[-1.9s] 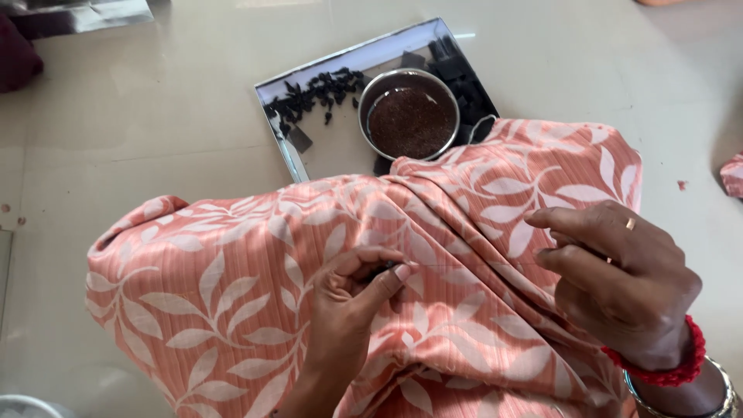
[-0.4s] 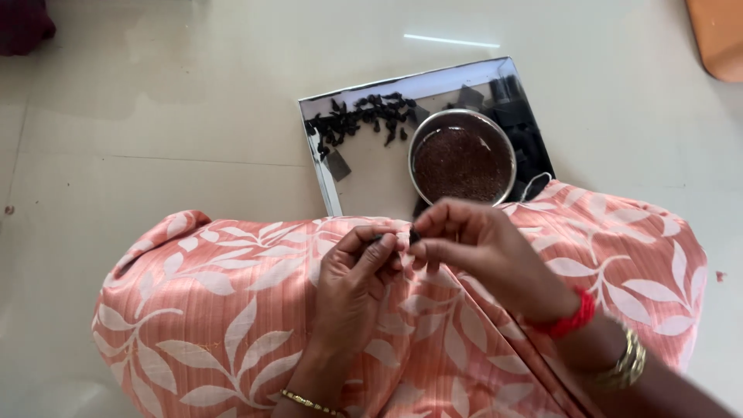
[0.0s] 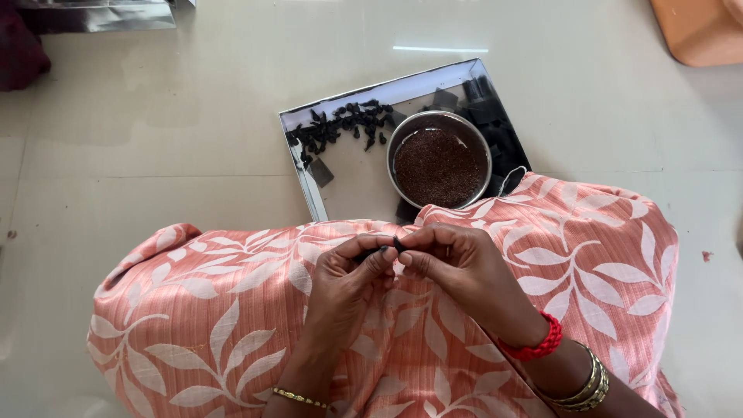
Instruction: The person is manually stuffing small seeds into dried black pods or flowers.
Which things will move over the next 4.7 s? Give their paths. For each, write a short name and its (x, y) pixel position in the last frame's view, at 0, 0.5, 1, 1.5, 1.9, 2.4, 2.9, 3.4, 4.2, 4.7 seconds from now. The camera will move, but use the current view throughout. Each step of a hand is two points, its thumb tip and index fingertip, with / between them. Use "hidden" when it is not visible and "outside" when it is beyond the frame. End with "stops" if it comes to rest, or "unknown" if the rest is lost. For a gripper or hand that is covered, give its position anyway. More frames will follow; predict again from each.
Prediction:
bunch of black pods: (369, 253) (370, 254) (376, 258) (376, 264) (381, 269) (381, 258) (377, 255) (381, 257) (372, 246) (393, 268)
small black pod: (398, 245) (398, 245) (402, 260) (400, 267) (409, 277) (410, 254) (406, 254) (405, 262) (397, 238) (422, 270)
left hand: (385, 250)/(394, 238) (390, 249)/(398, 245) (394, 254)/(401, 255) (395, 263)/(399, 264) (398, 269)/(404, 266) (399, 260)/(405, 252) (395, 254)/(401, 249) (388, 259)/(395, 255) (386, 243)/(387, 239) (407, 267)/(412, 262)
right hand: (407, 259)/(394, 250) (406, 261)/(402, 254) (415, 265)/(404, 253) (454, 232)/(445, 236) (421, 268)/(410, 264) (422, 294)/(410, 301) (414, 301)/(397, 298) (438, 265)/(435, 278) (431, 289)/(430, 297) (422, 274)/(417, 269)

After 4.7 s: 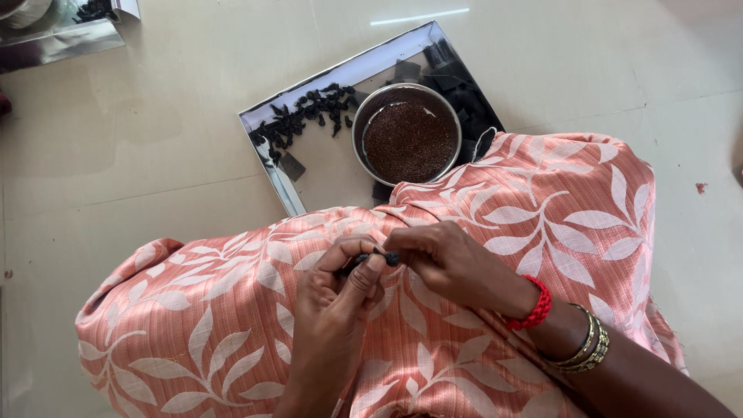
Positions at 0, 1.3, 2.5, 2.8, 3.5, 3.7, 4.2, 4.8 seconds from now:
bunch of black pods: (362, 261) (361, 252) (375, 261) (388, 264) stops
small black pod: (391, 259) (381, 243) (407, 258) (416, 265) hidden hidden hidden hidden
left hand: (375, 259)/(381, 253) (373, 248)/(369, 245) (394, 257)/(398, 257) (402, 265)/(405, 265) (399, 260)/(402, 255) (402, 262)/(407, 251) (390, 256)/(398, 247) (380, 268)/(391, 250)
right hand: (402, 260)/(396, 257) (427, 259)/(412, 262) (403, 284)/(398, 277) (419, 260)/(408, 254) (439, 261)/(426, 273) (453, 259)/(427, 263) (404, 270)/(379, 217) (417, 285)/(377, 274)

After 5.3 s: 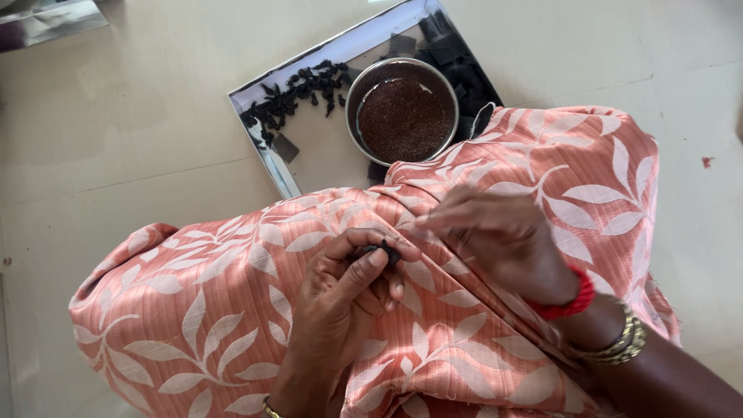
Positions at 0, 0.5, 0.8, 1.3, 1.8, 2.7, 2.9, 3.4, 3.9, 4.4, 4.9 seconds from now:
bunch of black pods: (371, 252) (367, 262) (368, 265) (376, 260) (373, 260) (360, 263) (364, 269) (366, 266) (359, 265) (374, 282) (377, 283)
left hand: (375, 254)/(387, 243) (368, 262)/(371, 253) (368, 264)/(370, 259) (382, 263)/(389, 252) (386, 265)/(390, 253) (383, 265)/(392, 254) (386, 271)/(399, 263) (395, 265)/(400, 251) (377, 263)/(388, 251) (378, 284)/(386, 272) (397, 285)/(407, 277)
right hand: (440, 247)/(421, 223) (522, 184)/(501, 192) (629, 146)/(600, 161) (421, 271)/(392, 231) (408, 273)/(401, 249) (418, 271)/(404, 250) (432, 268)/(418, 258) (475, 271)/(441, 263) (439, 275)/(389, 260) (548, 227)/(501, 227) (503, 230)/(461, 199)

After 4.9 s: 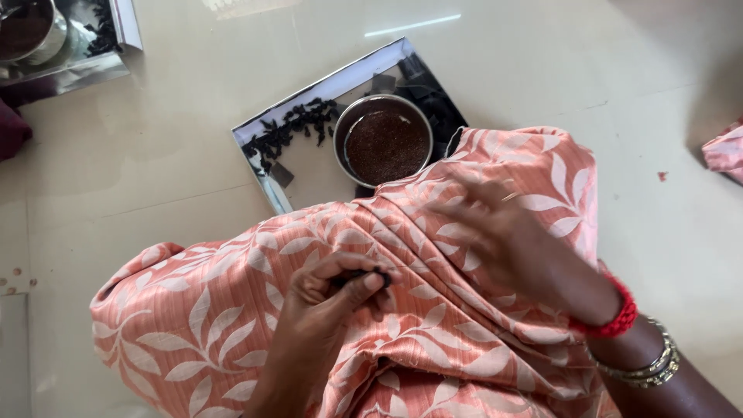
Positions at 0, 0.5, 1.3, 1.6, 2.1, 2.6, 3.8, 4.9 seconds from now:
bunch of black pods: (358, 278) (354, 268) (337, 271) (323, 267) (325, 264) (332, 270) (301, 273) (285, 259)
left hand: (375, 279)/(384, 272) (374, 269)/(379, 262) (352, 274)/(360, 266) (330, 268)/(338, 262) (338, 262)/(349, 253) (334, 269)/(340, 259) (321, 268)/(324, 264) (301, 249)/(310, 245)
right hand: (469, 233)/(430, 206) (430, 231)/(413, 184) (480, 224)/(460, 200) (408, 294)/(385, 292) (370, 272)/(341, 241) (490, 216)/(444, 208) (332, 146)/(321, 150) (314, 163)/(312, 164)

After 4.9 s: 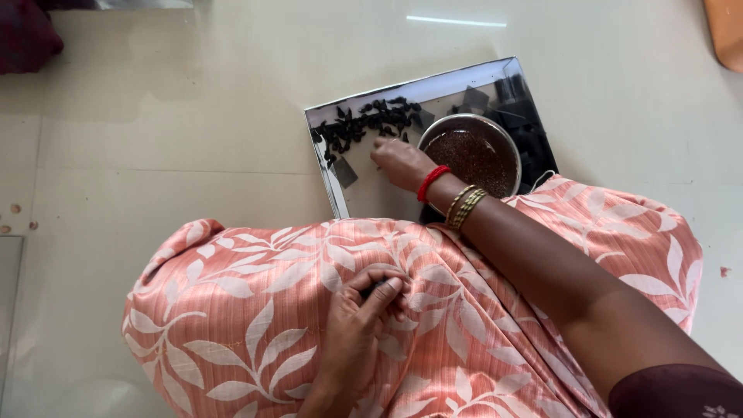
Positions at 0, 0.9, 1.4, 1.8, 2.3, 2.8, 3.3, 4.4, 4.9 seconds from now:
bunch of black pods: (374, 288) (410, 311) (428, 321) (425, 326) (422, 318) (458, 331) (460, 326) (471, 347) (470, 336)
small black pod: hidden (440, 305) (456, 327) (454, 334) (451, 315) (491, 335) (498, 322) (500, 357) hidden
left hand: (395, 281)/(404, 278) (429, 311)/(435, 302) (450, 325)/(452, 322) (446, 330)/(451, 323) (450, 322)/(452, 316) (481, 336)/(483, 329) (484, 329)/(491, 320) (493, 352)/(494, 347) (487, 338)/(490, 334)
right hand: (384, 161)/(380, 161) (459, 328)/(449, 312) (477, 315)/(467, 312) (463, 332)/(447, 314) (496, 320)/(487, 329) (490, 299)/(480, 301) (481, 398)/(466, 396) (503, 302)/(496, 295) (506, 308)/(494, 267)

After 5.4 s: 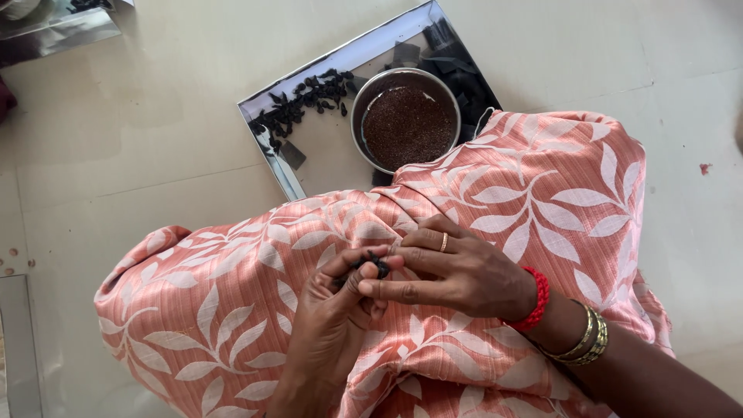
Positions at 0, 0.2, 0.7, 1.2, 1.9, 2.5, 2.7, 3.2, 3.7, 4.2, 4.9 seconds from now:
bunch of black pods: (367, 271) (357, 271) (362, 275) (365, 278) (363, 273) (351, 284) (342, 274) (345, 279) (336, 280) (321, 268) (277, 244)
left hand: (363, 269)/(376, 248) (359, 269)/(371, 258) (382, 275)/(394, 266) (381, 276)/(387, 269) (357, 274)/(373, 258) (379, 278)/(379, 273) (356, 267)/(364, 260) (349, 277)/(360, 269) (367, 274)/(370, 266) (346, 258)/(350, 260) (294, 231)/(302, 222)
right hand: (405, 286)/(368, 280) (465, 226)/(435, 223) (438, 242)/(409, 210) (390, 265)/(367, 229) (399, 292)/(362, 286) (400, 279)/(343, 262) (394, 283)/(357, 270) (516, 209)/(470, 201) (536, 218)/(530, 214) (344, 109)/(340, 110) (318, 205)/(308, 202)

